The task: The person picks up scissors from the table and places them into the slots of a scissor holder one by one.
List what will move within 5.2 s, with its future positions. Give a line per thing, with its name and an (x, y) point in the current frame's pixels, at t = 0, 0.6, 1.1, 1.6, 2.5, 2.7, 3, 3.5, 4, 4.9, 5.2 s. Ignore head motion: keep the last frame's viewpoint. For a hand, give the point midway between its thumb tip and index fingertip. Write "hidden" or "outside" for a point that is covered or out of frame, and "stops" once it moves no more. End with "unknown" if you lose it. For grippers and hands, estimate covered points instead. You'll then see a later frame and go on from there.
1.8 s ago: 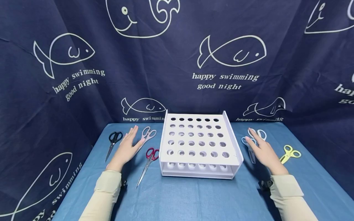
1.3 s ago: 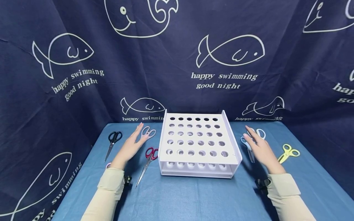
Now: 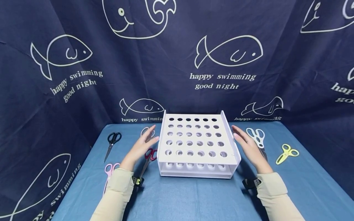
left hand: (160, 131) (162, 134) (164, 134) stops
right hand: (237, 130) (235, 131) (234, 133) (234, 133) (235, 134) (235, 134) (235, 134) (239, 132) (246, 131) (258, 136) (262, 137)

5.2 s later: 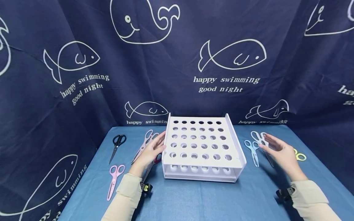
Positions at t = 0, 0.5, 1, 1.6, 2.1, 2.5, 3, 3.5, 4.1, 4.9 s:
right hand: (267, 140) (276, 141) (283, 141) (290, 144) (295, 145) (299, 145) (306, 149) (308, 151) (309, 155) (306, 154)

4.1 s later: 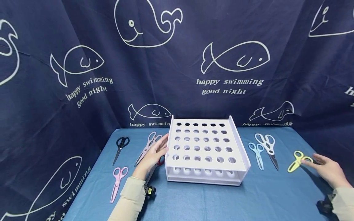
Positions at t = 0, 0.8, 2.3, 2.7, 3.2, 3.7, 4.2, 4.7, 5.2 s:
right hand: (316, 158) (312, 157) (312, 160) (315, 161) (310, 160) (308, 161) (303, 155) stops

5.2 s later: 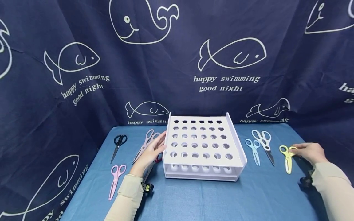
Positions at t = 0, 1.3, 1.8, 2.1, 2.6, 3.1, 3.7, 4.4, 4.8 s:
yellow craft scissors: (288, 157) hidden (278, 125) (270, 113) (252, 103) (240, 102) (231, 104) (224, 107) (223, 110)

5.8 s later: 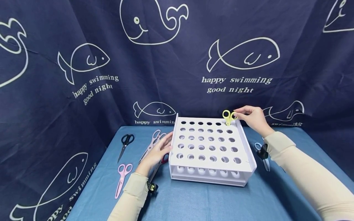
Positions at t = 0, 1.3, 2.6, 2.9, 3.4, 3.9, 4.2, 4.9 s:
right hand: (238, 113) (236, 116) (236, 118) (236, 118) (236, 117) (245, 112) (250, 111) (261, 116)

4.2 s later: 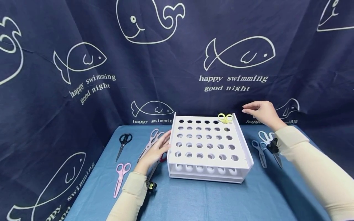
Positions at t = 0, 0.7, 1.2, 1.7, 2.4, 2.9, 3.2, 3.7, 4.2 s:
right hand: (247, 109) (257, 114) (265, 116) (269, 118) (276, 122) (277, 128) (277, 131) (277, 135) (278, 137)

